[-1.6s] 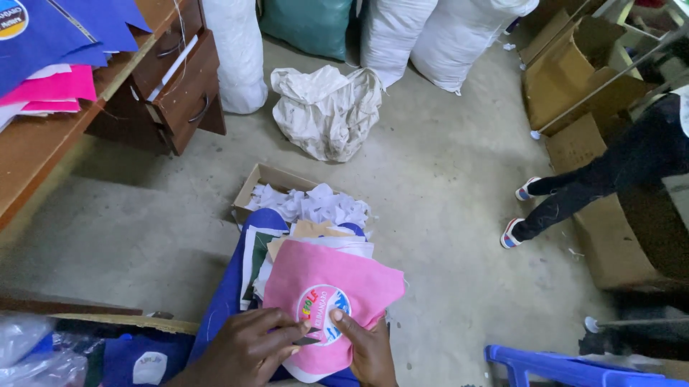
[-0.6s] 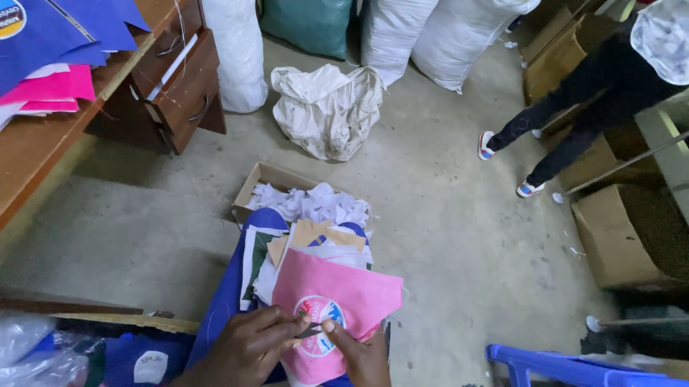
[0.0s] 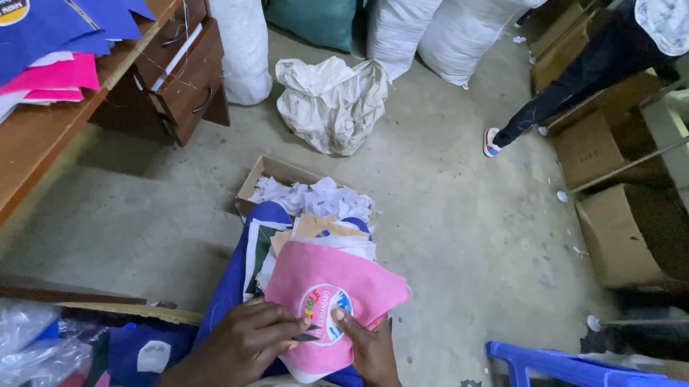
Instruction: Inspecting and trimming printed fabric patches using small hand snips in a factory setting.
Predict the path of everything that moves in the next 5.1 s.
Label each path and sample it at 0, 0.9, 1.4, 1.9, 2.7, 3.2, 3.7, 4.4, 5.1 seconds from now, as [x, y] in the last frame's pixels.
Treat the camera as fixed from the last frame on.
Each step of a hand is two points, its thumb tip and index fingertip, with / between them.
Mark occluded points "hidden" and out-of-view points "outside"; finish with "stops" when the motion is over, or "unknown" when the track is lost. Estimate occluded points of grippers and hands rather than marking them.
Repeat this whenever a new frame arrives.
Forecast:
pink fabric patch with round logo: [331, 303] [330, 296] [321, 281] [338, 275] [337, 285] [336, 282] [371, 280] [347, 276] [345, 271]
purple thread snips: [303, 333] [286, 337] [301, 322] [314, 310] [312, 319] [313, 314] [324, 312] [323, 321] [323, 305]
left hand: [297, 342]/[307, 327] [291, 349]/[305, 318] [260, 259]/[263, 225] [308, 319]/[317, 287] [303, 322]/[324, 304] [302, 323]/[319, 300] [318, 322]/[320, 295] [319, 325]/[322, 301] [317, 317]/[322, 291]
right hand: [335, 310]/[334, 286] [328, 311]/[330, 287] [351, 292]/[340, 276] [360, 289]/[355, 264] [369, 289]/[356, 266] [369, 290]/[354, 274] [351, 312]/[365, 313] [368, 318]/[359, 289] [366, 301]/[344, 280]

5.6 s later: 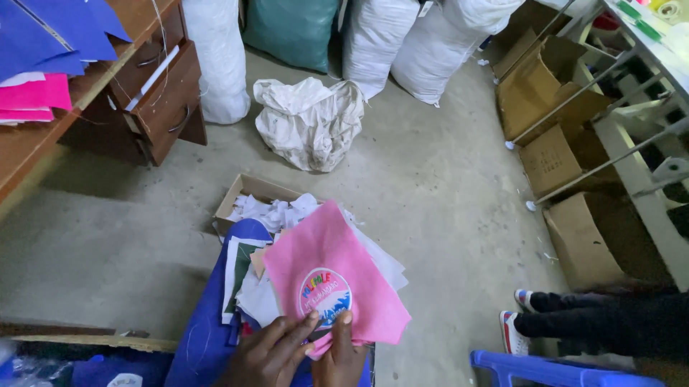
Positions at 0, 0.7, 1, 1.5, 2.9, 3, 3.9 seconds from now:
pink fabric patch with round logo: [332, 282] [327, 281] [332, 295] [331, 295] [331, 295] [331, 294] [321, 298]
purple thread snips: [313, 334] [308, 326] [304, 329] [297, 325] [293, 325] stops
left hand: [311, 343]/[315, 316] [306, 334]/[312, 310] [303, 338]/[315, 314] [298, 331]/[317, 315] [296, 335]/[312, 314] [298, 337]/[311, 315] [298, 331]/[312, 317]
right hand: [348, 314]/[335, 300] [354, 310]/[332, 288] [351, 309]/[344, 287] [347, 310]/[338, 289] [346, 309]/[338, 286] [347, 309]/[340, 285] [337, 308]/[326, 288]

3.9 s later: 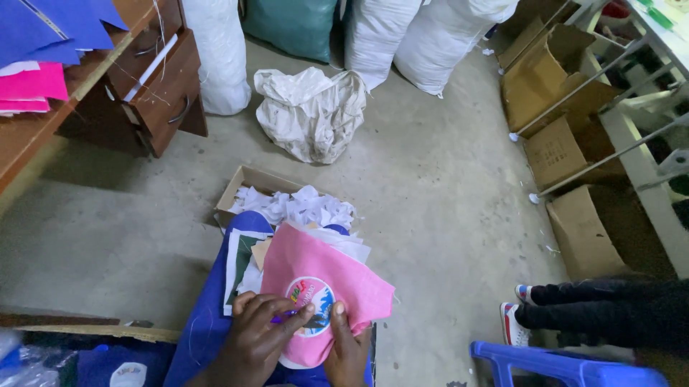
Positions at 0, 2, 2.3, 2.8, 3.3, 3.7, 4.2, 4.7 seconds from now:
small purple lighter: hidden hidden [286, 329] [308, 317] [307, 314] [296, 302] [289, 294] [297, 301]

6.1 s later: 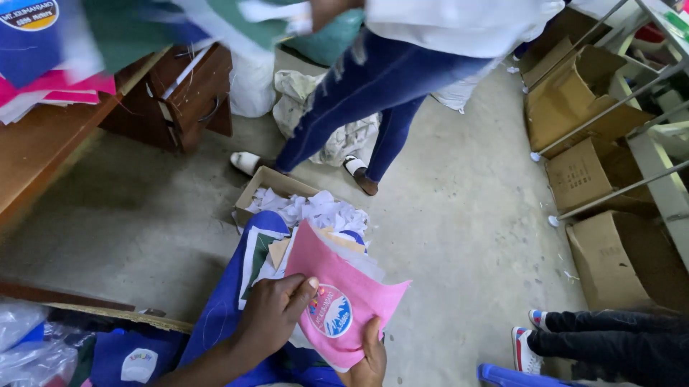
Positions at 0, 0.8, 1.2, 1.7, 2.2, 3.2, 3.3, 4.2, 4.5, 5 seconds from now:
small purple lighter: [309, 292] [314, 302] [307, 296] [304, 306] [306, 302] [309, 297] [310, 297] [324, 316] [327, 322] [327, 322]
left hand: [316, 283]/[303, 308] [320, 299]/[307, 318] [313, 294]/[301, 314] [309, 289]/[290, 315] [310, 288]/[290, 314] [314, 285]/[295, 314] [314, 287]/[298, 315] [330, 309]/[319, 330] [335, 315]/[318, 338] [335, 317]/[320, 338]
right hand: [379, 318]/[345, 287] [391, 315]/[359, 281] [390, 316]/[358, 279] [393, 317]/[361, 280] [392, 324]/[356, 288] [391, 326]/[354, 292] [392, 326]/[355, 290] [389, 323]/[352, 296] [385, 325]/[348, 305] [387, 327]/[349, 303]

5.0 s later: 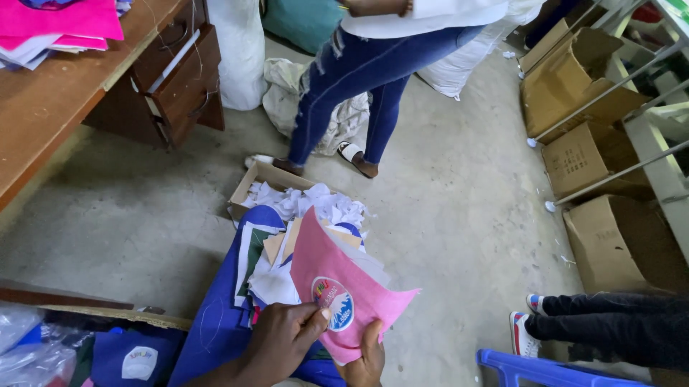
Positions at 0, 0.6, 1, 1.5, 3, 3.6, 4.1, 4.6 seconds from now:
pink fabric patch with round logo: [344, 290] [343, 292] [332, 299] [324, 294] [360, 272] [315, 296] [308, 300] [311, 300]
purple thread snips: hidden hidden hidden hidden hidden [264, 271] [271, 275] [281, 278]
small purple lighter: [322, 318] [317, 310] [316, 302] [305, 374] hidden hidden hidden hidden
left hand: [329, 312]/[315, 335] [323, 304]/[312, 324] [322, 294]/[318, 312] [309, 382]/outside unknown
right hand: [382, 321]/[345, 298] [380, 320]/[344, 294] [369, 323]/[338, 296] [370, 304]/[335, 277] [367, 319]/[366, 292] [319, 321]/[314, 307] [309, 291]/[305, 304] [310, 288]/[307, 302]

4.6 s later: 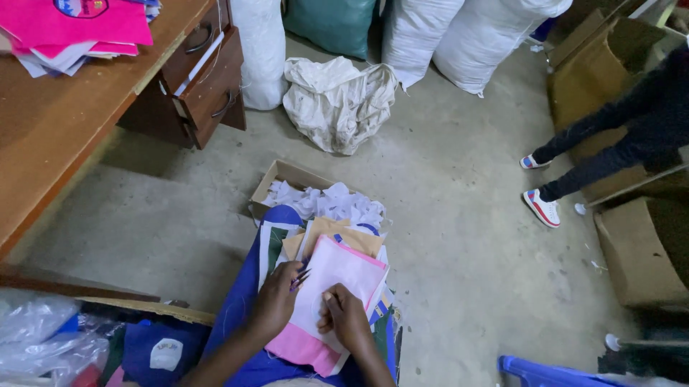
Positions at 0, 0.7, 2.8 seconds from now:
purple thread snips: [298, 279] [313, 311] outside
left hand: [299, 289]/[303, 267] [323, 318]/[317, 298] outside
right hand: [327, 291]/[324, 305] [343, 280]/[327, 304] unknown

